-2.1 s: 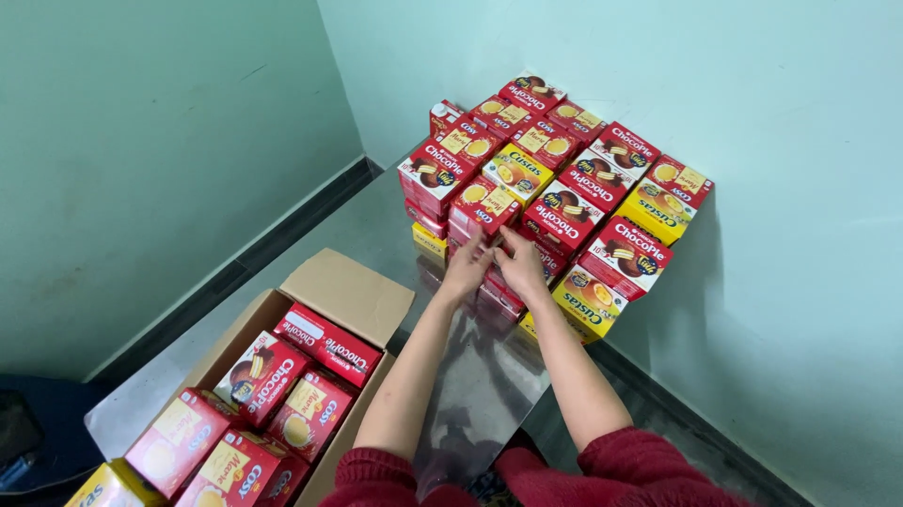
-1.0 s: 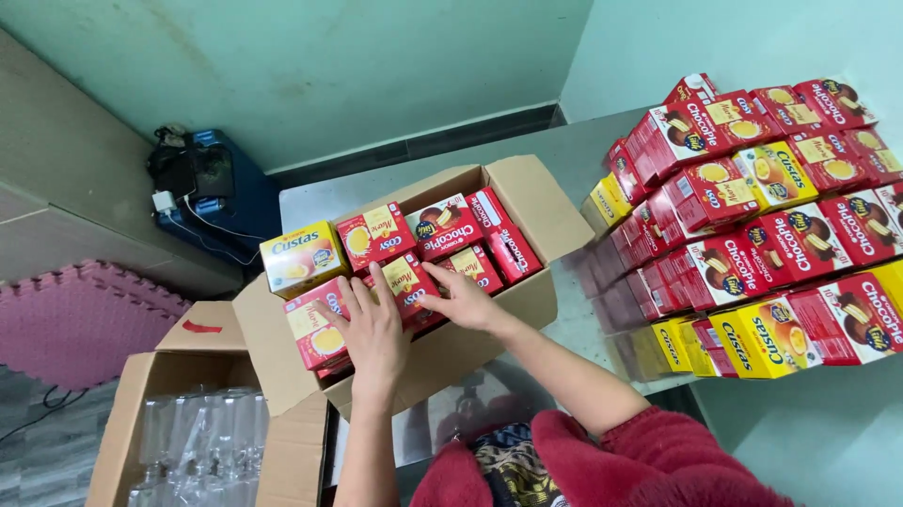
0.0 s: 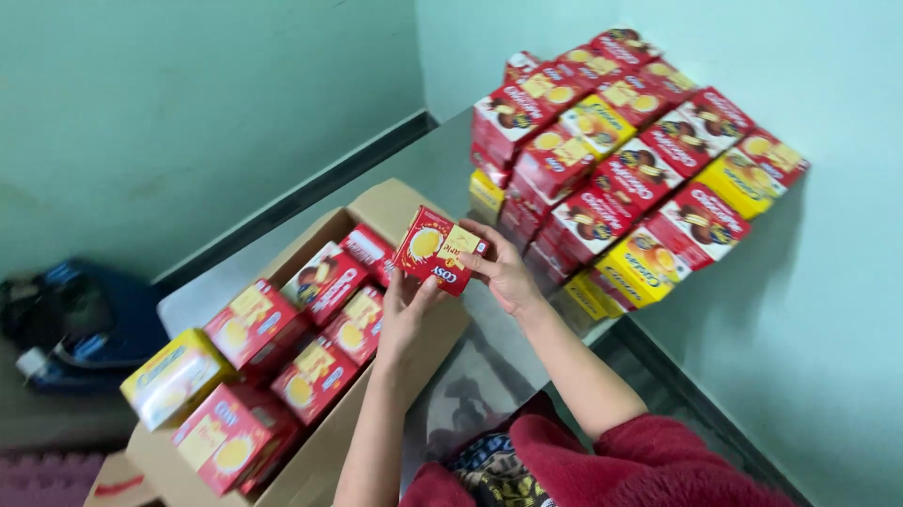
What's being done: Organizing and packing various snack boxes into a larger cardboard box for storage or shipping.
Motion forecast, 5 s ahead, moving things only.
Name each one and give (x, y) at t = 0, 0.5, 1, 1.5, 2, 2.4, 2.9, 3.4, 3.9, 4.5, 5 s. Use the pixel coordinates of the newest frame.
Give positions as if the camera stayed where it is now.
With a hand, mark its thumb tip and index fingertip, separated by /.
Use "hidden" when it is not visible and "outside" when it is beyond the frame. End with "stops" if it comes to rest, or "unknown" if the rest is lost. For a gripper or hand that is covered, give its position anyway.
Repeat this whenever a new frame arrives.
red Cosy Marie biscuit box: (440, 251) (577, 216) (602, 199) stops
red Cosy Marie biscuit box: (251, 323) (251, 323) (251, 323) (251, 323) (251, 323) (250, 318) (294, 311) (451, 250) (638, 261) (654, 255) (660, 243)
left hand: (433, 279)/(404, 252) (567, 240)/(543, 215) (599, 249)/(574, 208) (487, 274)/(484, 228) (324, 341)/(266, 327) (330, 344)/(263, 359) (359, 332)/(272, 342) (444, 273)/(393, 241) (620, 301)/(585, 244) (609, 334)/(606, 272) (457, 297)/(460, 256)
right hand: (455, 259)/(462, 224) (585, 225)/(599, 200) (583, 229)/(601, 202) (515, 229)/(527, 197) (316, 295)/(304, 262) (250, 311)/(244, 278) (321, 316)/(308, 274) (464, 258)/(469, 224) (678, 254)/(675, 246) (692, 248)/(707, 242) (468, 265)/(479, 244)

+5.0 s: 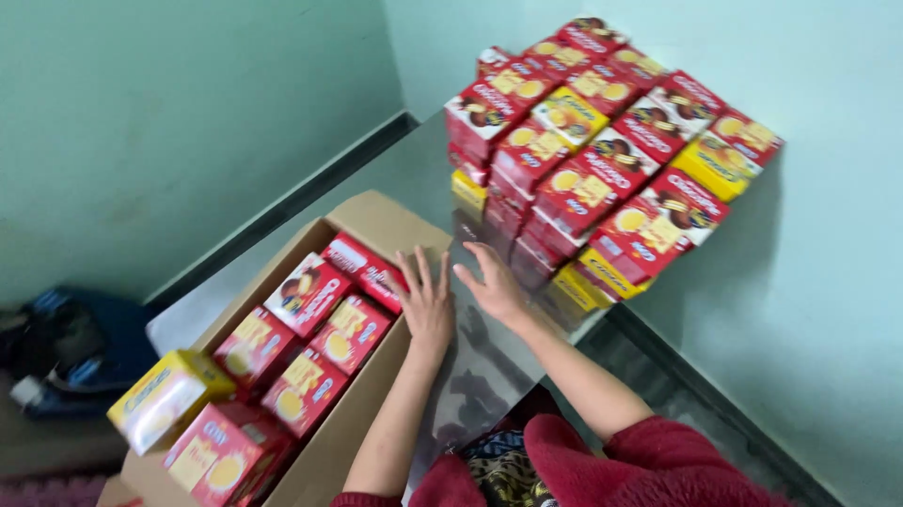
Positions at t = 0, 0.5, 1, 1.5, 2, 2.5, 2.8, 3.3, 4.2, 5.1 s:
open cardboard carton of snacks: (296, 369) (306, 380) (323, 386) (319, 385) (334, 378) (300, 380) (290, 390) (286, 427) (283, 413) (283, 413)
yellow Custas box: (167, 400) (167, 400) (167, 400) (167, 400) (167, 400) (167, 400) (167, 400) (167, 400) (381, 243) (457, 215)
left hand: (447, 297)/(448, 256) (462, 307)/(452, 272) (475, 342)/(470, 308) (480, 412)/(486, 352) (446, 463)/(463, 410) (384, 493)/(404, 461) outside/(374, 502) (294, 369)/(231, 351) (407, 273)/(348, 242) (484, 245)/(453, 232)
right hand: (456, 265)/(465, 242) (383, 254)/(388, 227) (346, 243)/(346, 249) (390, 268)/(400, 266) (442, 288)/(437, 292) (435, 327)/(427, 323) (420, 363)/(414, 357) (393, 464)/(404, 451) (393, 273)/(406, 247) (460, 231)/(476, 216)

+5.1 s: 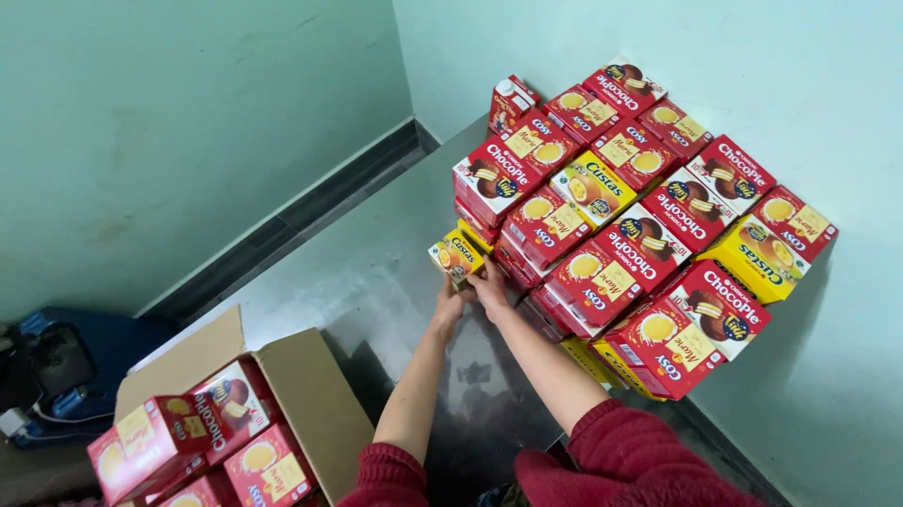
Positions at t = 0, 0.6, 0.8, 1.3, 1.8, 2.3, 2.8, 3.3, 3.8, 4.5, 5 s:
red Cosy Marie biscuit box: (141, 448) (141, 448) (141, 448) (127, 440) (138, 436) (208, 402) (347, 343) (479, 305) (494, 295) (489, 283) (489, 283)
left hand: (484, 294)/(453, 273) (446, 300)/(426, 271) (380, 323)/(355, 290) (168, 463)/(70, 504) (165, 473)/(83, 487) (210, 466)/(120, 457) (372, 368)/(309, 344) (490, 336)/(472, 313) (503, 319)/(491, 309) (469, 311)/(459, 292) (252, 435)/(206, 424)
right hand: (460, 271)/(478, 252) (449, 277)/(454, 259) (393, 292)/(396, 267) (191, 444)/(161, 369) (211, 446)/(164, 375) (245, 436)/(262, 343) (362, 363)/(370, 324) (471, 337)/(512, 303) (491, 334)/(507, 304) (452, 315)/(452, 283) (287, 395)/(271, 362)

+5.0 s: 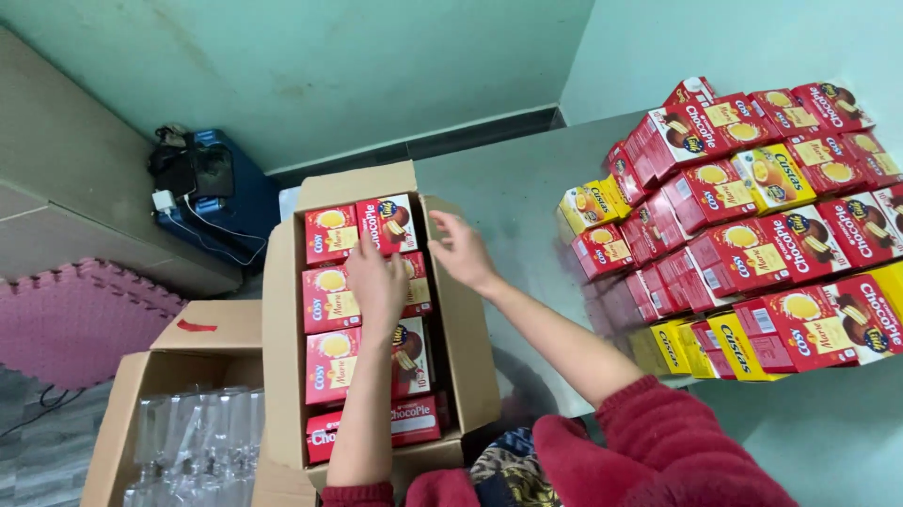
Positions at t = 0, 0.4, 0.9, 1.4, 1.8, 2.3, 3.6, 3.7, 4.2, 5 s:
red ChocoPie box: (387, 224) (382, 225) (372, 217) (390, 251) (448, 274) (552, 284) (621, 294) (626, 291) (614, 296) (614, 296)
left hand: (395, 258)/(367, 233) (386, 258)/(359, 234) (381, 255)/(335, 220) (360, 249)/(307, 228) (418, 255)/(394, 219) (528, 272)/(513, 245) (612, 324)/(602, 300) (602, 315)/(598, 287) (436, 267)/(420, 235) (344, 266)/(306, 253)
right hand: (430, 242)/(429, 212) (395, 226)/(408, 224) (383, 224)/(402, 200) (417, 235)/(437, 195) (467, 262)/(466, 228) (573, 286)/(577, 275) (606, 302)/(614, 291) (595, 288)/(615, 277) (467, 264)/(478, 224) (337, 243)/(360, 232)

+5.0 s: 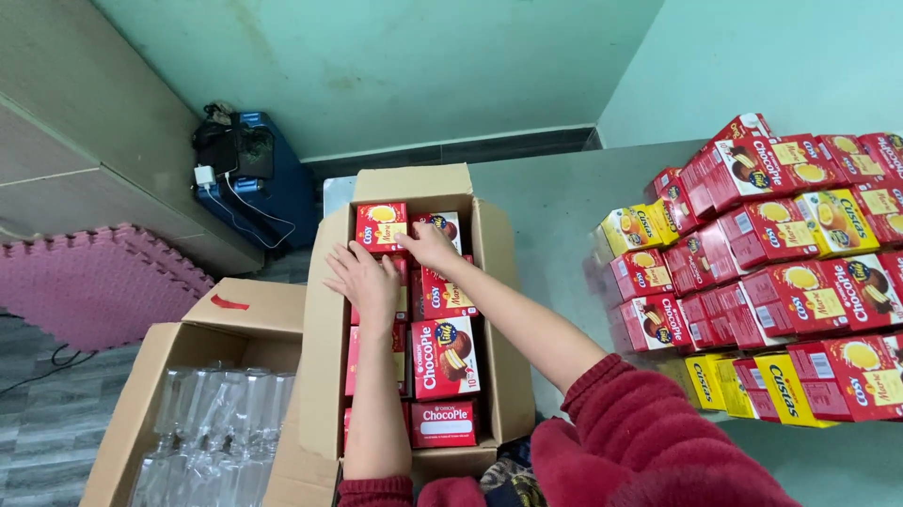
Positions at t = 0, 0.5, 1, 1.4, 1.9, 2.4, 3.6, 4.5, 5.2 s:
red Cosy Marie biscuit box: (381, 225) (389, 214) (442, 233) (506, 250) (601, 295) (662, 377) (674, 388) stops
red Cosy Marie biscuit box: (446, 290) (446, 290) (446, 290) (446, 290) (446, 290) (446, 290) (446, 290) (448, 272) (483, 268)
left hand: (388, 262)/(353, 245) (398, 243)/(366, 232) (420, 253)/(408, 232) (481, 254)/(461, 221) (583, 260)/(572, 253) (647, 368)/(647, 347) (602, 317)/(593, 284) (428, 273)/(404, 240) (456, 269)/(418, 229)
right hand: (386, 238)/(407, 230) (398, 228)/(409, 217) (451, 250)/(476, 198) (527, 251)/(531, 233) (600, 312)/(620, 280) (657, 381)/(667, 386) (590, 318)/(627, 284) (448, 316)/(444, 240) (484, 278)/(501, 234)

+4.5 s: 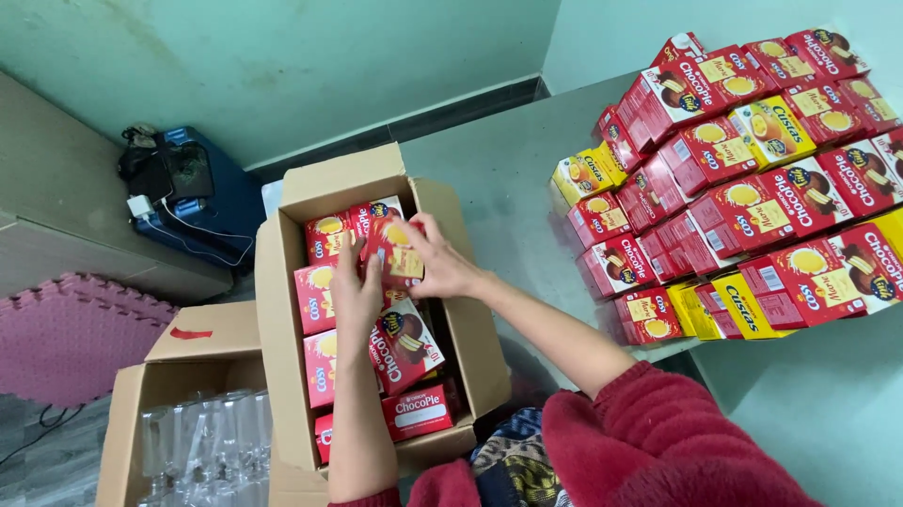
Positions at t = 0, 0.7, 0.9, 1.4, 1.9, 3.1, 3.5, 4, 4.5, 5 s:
red Cosy Marie biscuit box: (395, 252) (425, 241) (459, 229) (535, 208) (538, 214) (545, 193) stops
red Cosy Marie biscuit box: (320, 294) (320, 294) (320, 294) (320, 294) (320, 294) (320, 294) (330, 288) (363, 263) (362, 243) (435, 216)
left hand: (376, 258)/(345, 228) (400, 247)/(354, 214) (434, 226)/(403, 192) (523, 244)/(517, 207) (543, 278)/(550, 243) (367, 279)/(319, 249) (367, 294)/(303, 261) (382, 293)/(332, 232) (358, 271)/(309, 240) (413, 245)/(386, 205)
right hand: (410, 295)/(389, 220) (435, 250)/(446, 201) (465, 244)/(469, 205) (538, 208)/(541, 224) (541, 225)/(547, 234) (395, 252)/(386, 231) (372, 274)/(365, 255) (364, 274)/(371, 237) (387, 253)/(383, 230) (434, 253)/(450, 207)

